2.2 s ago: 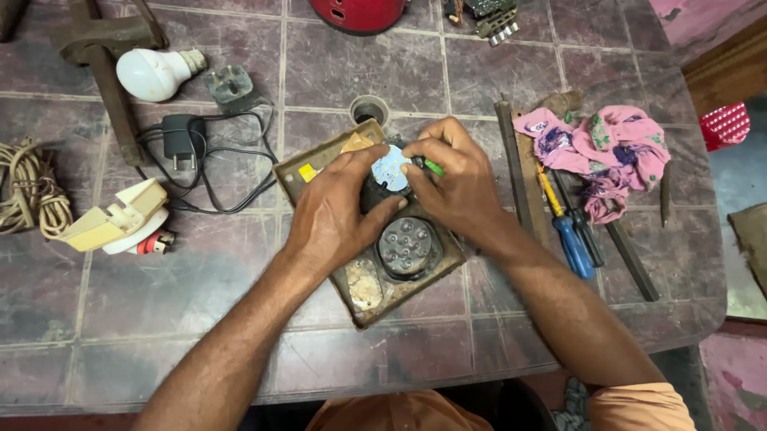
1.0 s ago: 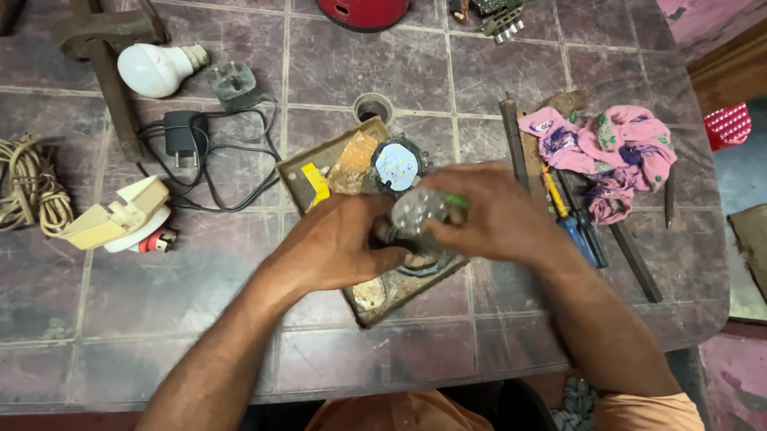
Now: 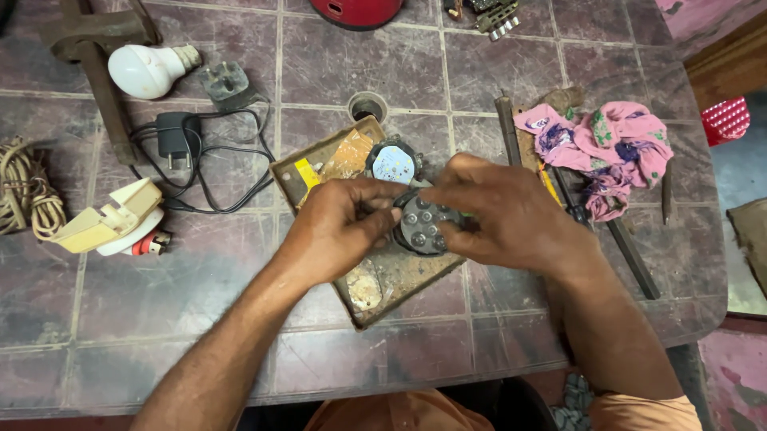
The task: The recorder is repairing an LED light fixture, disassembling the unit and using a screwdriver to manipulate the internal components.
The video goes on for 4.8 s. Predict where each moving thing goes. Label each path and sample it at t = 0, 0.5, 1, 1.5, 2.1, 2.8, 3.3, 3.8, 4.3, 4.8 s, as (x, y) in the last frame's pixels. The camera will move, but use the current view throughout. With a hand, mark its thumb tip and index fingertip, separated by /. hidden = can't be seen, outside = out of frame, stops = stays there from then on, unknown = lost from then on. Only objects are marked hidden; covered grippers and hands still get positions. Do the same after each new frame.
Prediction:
green-handled screwdriver: (465, 217) (463, 214) (491, 181) (488, 180) (445, 171) (531, 132) (514, 144) (515, 153) (502, 161) (485, 175)
clear multi-dome lens: (427, 225) (423, 225) (423, 197) (417, 167) (342, 125) (405, 173) (418, 193) (417, 197) (430, 211) (425, 203)
black front bezel ring: (424, 224) (423, 223) (426, 193) (419, 163) (345, 121) (408, 173) (419, 192) (419, 195) (433, 211) (428, 202)
round white LED board: (393, 166) (393, 166) (393, 166) (393, 166) (393, 166) (478, 96) (441, 129) (449, 124) (441, 135) (434, 128)
black lamp housing with metal bracket: (394, 166) (394, 166) (394, 166) (394, 166) (394, 166) (477, 99) (442, 123) (450, 120) (443, 131) (434, 125)
left hand: (397, 216)/(408, 197) (399, 217)/(406, 194) (390, 192)/(398, 165) (381, 183)/(381, 140) (372, 163)/(314, 86) (424, 216)/(390, 137) (430, 234)/(409, 159) (424, 234)/(408, 161) (430, 250)/(420, 173) (429, 246)/(415, 164)
right hand: (443, 227)/(424, 194) (438, 224)/(430, 202) (476, 204)/(429, 138) (430, 212)/(434, 120) (408, 222)/(419, 132) (484, 139)/(495, 90) (477, 132)/(478, 115) (494, 125)/(491, 112) (480, 133)/(478, 124) (465, 139)/(463, 118)

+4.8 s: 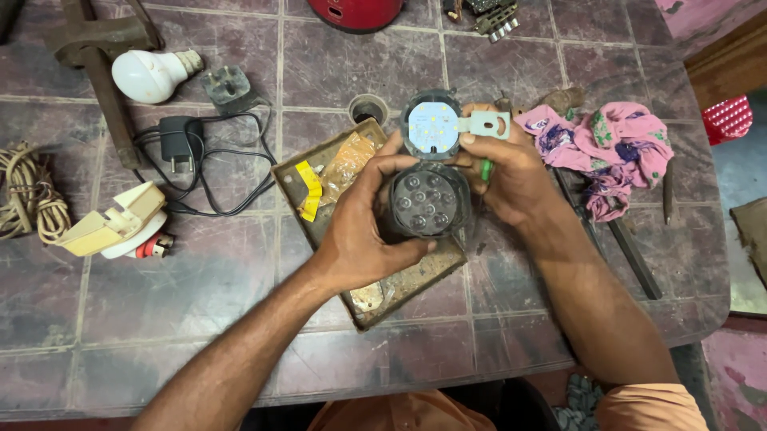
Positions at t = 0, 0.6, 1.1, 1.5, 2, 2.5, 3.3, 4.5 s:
green-handled screwdriver: (485, 174) (483, 169) (488, 168) (487, 171) (473, 194) (460, 203) (492, 174) (514, 182)
clear multi-dome lens: (425, 202) (392, 168) (403, 181) (399, 198) hidden hidden (388, 184) hidden
black front bezel ring: (428, 201) (394, 170) (401, 185) (402, 199) (386, 206) (385, 210) (395, 201) (395, 201)
round white LED board: (433, 127) (437, 126) (448, 128) (442, 135) hidden hidden (397, 209) (388, 202)
black lamp housing with metal bracket: (433, 125) (439, 121) (447, 127) (440, 131) (396, 187) (382, 200) (464, 129) (477, 153)
left hand: (429, 245)/(415, 163) (382, 200)/(376, 135) (367, 185)/(403, 153) (360, 171)/(410, 161) (353, 171)/(398, 173) (349, 170)/(391, 160) (401, 203)/(399, 155) (369, 176)/(392, 155)
right hand: (465, 137)/(463, 116) (473, 129)/(454, 129) (490, 116)/(470, 121) (481, 125)/(465, 124) (415, 208)/(419, 168) (432, 253)/(414, 185) (503, 106)/(453, 122) (517, 141)/(478, 146)

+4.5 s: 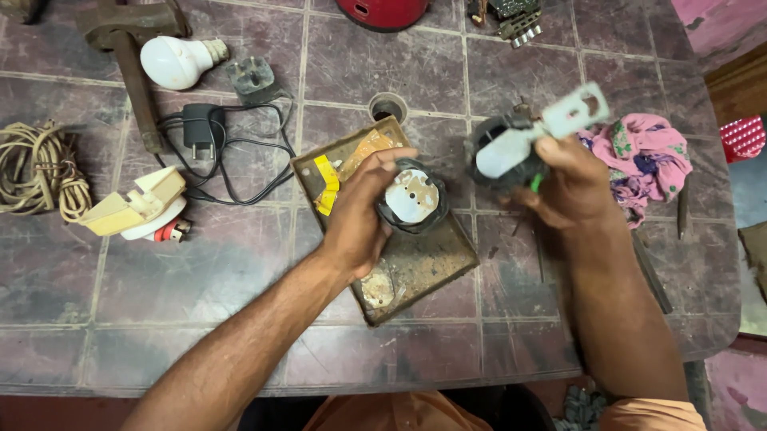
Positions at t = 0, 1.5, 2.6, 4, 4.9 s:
green-handled screwdriver: (536, 186) (470, 218) (526, 198) (521, 172) (482, 226)
black front bezel ring: (413, 198) (423, 209) (425, 215) stops
round white LED board: (412, 196) (431, 213) (468, 191) (460, 185) (430, 211)
black lamp housing with metal bracket: (503, 153) (471, 152) stops
left hand: (389, 171)/(413, 152) (396, 168)/(432, 160) (395, 165)/(442, 173) (395, 170)/(429, 178) (398, 176)/(429, 171)
right hand: (542, 145)/(501, 148) (442, 248)/(432, 192) (477, 202)/(467, 178) (491, 191)/(456, 174) (445, 231)/(440, 192)

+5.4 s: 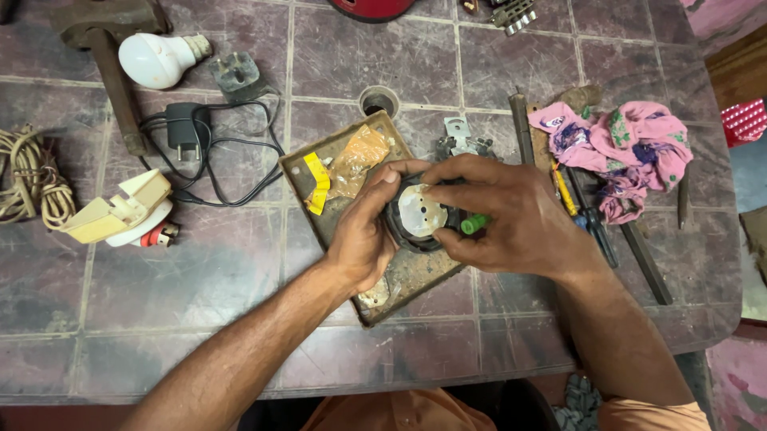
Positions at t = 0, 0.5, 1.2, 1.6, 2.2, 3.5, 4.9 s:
green-handled screwdriver: (472, 224) (471, 226) (478, 221) (563, 134) (519, 159) (532, 142) (522, 192)
black front bezel ring: (419, 214) (421, 214) (421, 212) (405, 202) (410, 208) (416, 211) (418, 208)
round white LED board: (422, 211) (423, 211) (422, 210) (402, 199) (409, 207) (414, 211) hidden
black lamp housing with metal bracket: (463, 148) (463, 148) (463, 148) (463, 148) (471, 171) (500, 108) (426, 203)
left hand: (389, 174)/(421, 168) (389, 175)/(422, 168) (387, 172)/(422, 167) (367, 163)/(408, 158) (389, 173)/(417, 165) (381, 170)/(424, 168) (383, 167)/(428, 162)
right hand: (439, 229)/(429, 191) (440, 233)/(428, 193) (448, 223)/(429, 182) (526, 134)/(525, 114) (487, 200)/(473, 144) (537, 144)/(501, 107) (454, 223)/(450, 159)

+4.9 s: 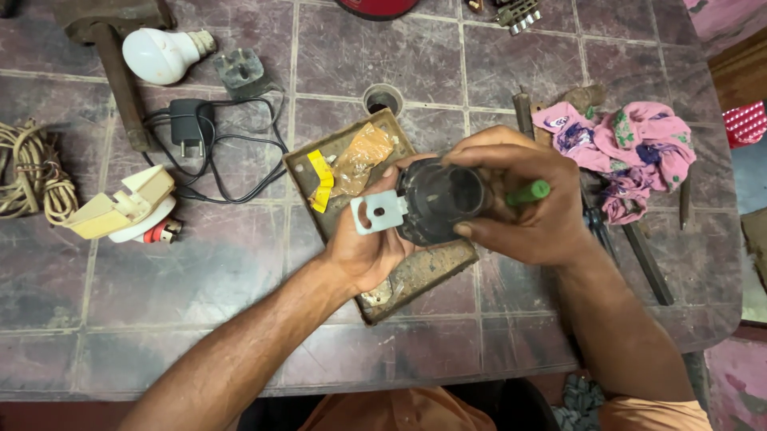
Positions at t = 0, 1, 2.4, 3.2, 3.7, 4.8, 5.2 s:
green-handled screwdriver: (527, 194) (522, 199) (490, 212) (505, 201) (509, 193) (504, 172) (504, 175)
black front bezel ring: (422, 208) (426, 212) (427, 191) (460, 202) (465, 202) (442, 205) (439, 208)
black lamp housing with metal bracket: (439, 201) (439, 207) (437, 176) (432, 203) (438, 204) (443, 188) (438, 190)
left hand: (388, 166)/(433, 162) (393, 168)/(439, 163) (385, 160)/(405, 143) (422, 232)/(422, 190) (420, 222)/(416, 190) (421, 207)/(429, 179) (434, 209)/(433, 180)
right hand: (458, 224)/(456, 160) (456, 232)/(449, 168) (453, 228)/(458, 144) (440, 218)/(447, 152) (442, 226)/(440, 163) (465, 192)/(442, 181) (458, 197)/(440, 171)

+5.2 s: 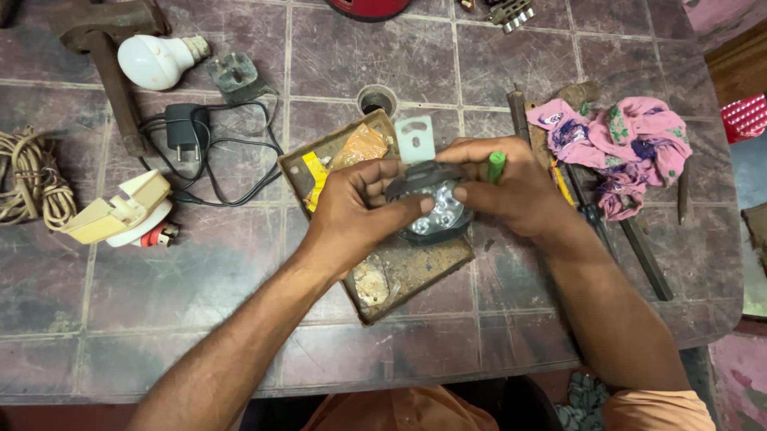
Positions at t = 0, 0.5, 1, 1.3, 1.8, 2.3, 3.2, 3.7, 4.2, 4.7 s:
green-handled screwdriver: (495, 169) (510, 165) (546, 140) (498, 151) (529, 165) (429, 225) (483, 177) stops
clear multi-dome lens: (434, 208) (432, 211) (396, 181) (398, 183) (401, 184) (352, 148) (402, 181) (408, 181) stops
black front bezel ring: (431, 205) (426, 211) (396, 181) (398, 183) (398, 184) (352, 148) (399, 181) stops
black lamp housing with metal bracket: (427, 187) (413, 202) (387, 173) (388, 175) (387, 177) (343, 142) (383, 174) stops
left hand: (426, 206)/(424, 177) (431, 224)/(421, 190) (405, 178)/(397, 153) (407, 180)/(397, 152) (404, 181)/(386, 147) (360, 145)/(342, 109) (402, 178)/(384, 153) (404, 184)/(380, 151) stops
right hand: (450, 193)/(432, 167) (467, 189)/(445, 166) (521, 150)/(515, 139) (497, 158)/(485, 151) (481, 172)/(479, 168) (414, 228)/(407, 224) (447, 169)/(447, 171) (439, 173)/(444, 168) stops

